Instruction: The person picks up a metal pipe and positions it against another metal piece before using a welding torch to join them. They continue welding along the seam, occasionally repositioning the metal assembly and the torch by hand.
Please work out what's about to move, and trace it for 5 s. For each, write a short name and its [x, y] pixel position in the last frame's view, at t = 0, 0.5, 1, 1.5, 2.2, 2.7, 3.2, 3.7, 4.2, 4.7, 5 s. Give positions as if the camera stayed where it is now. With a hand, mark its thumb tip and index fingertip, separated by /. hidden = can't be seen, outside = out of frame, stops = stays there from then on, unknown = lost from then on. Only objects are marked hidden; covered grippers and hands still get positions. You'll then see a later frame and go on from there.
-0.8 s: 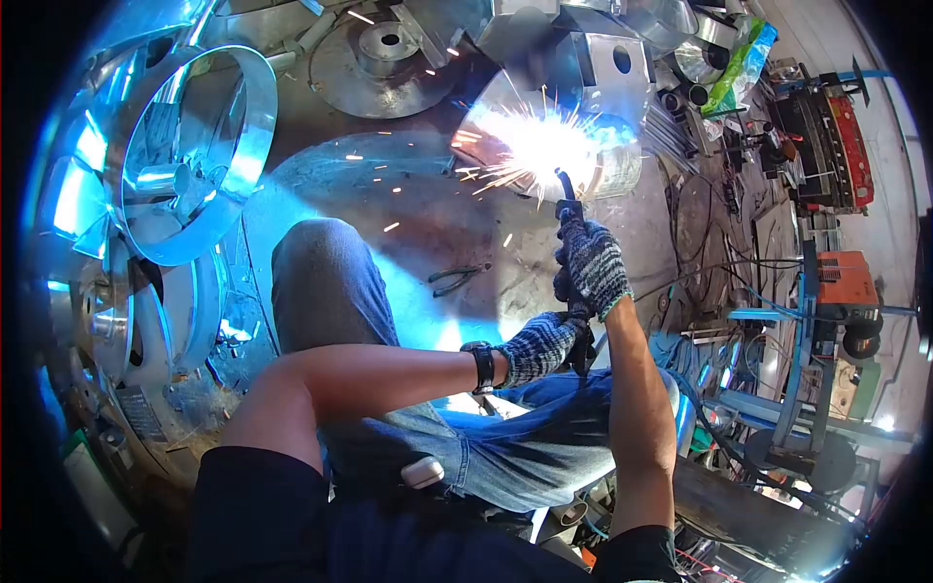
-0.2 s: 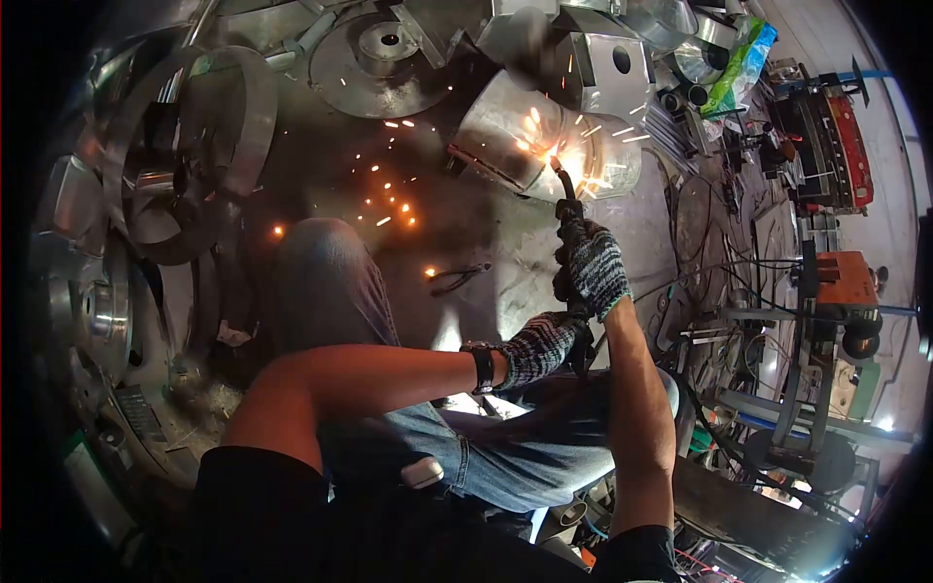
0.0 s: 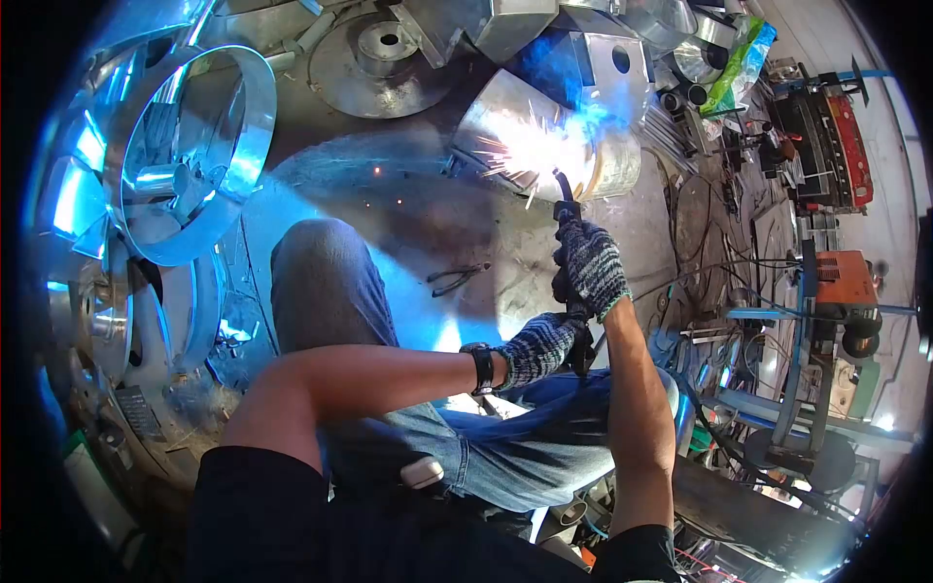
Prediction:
left hand: [581, 317]/[586, 343] [579, 318]/[583, 345] [580, 320]/[585, 345] [579, 317]/[584, 347] [577, 331]/[588, 355] [580, 332]/[590, 354] [568, 338]/[570, 341] [581, 327]/[587, 353] stops
right hand: [558, 231]/[560, 239] [560, 221]/[559, 243] [556, 233]/[558, 238] [557, 230]/[555, 243] [555, 262]/[558, 204] [558, 235]/[569, 191] [562, 223]/[557, 246] [557, 240]/[557, 255] [564, 230]/[555, 249] [558, 246]/[554, 250] [551, 247]/[556, 248]

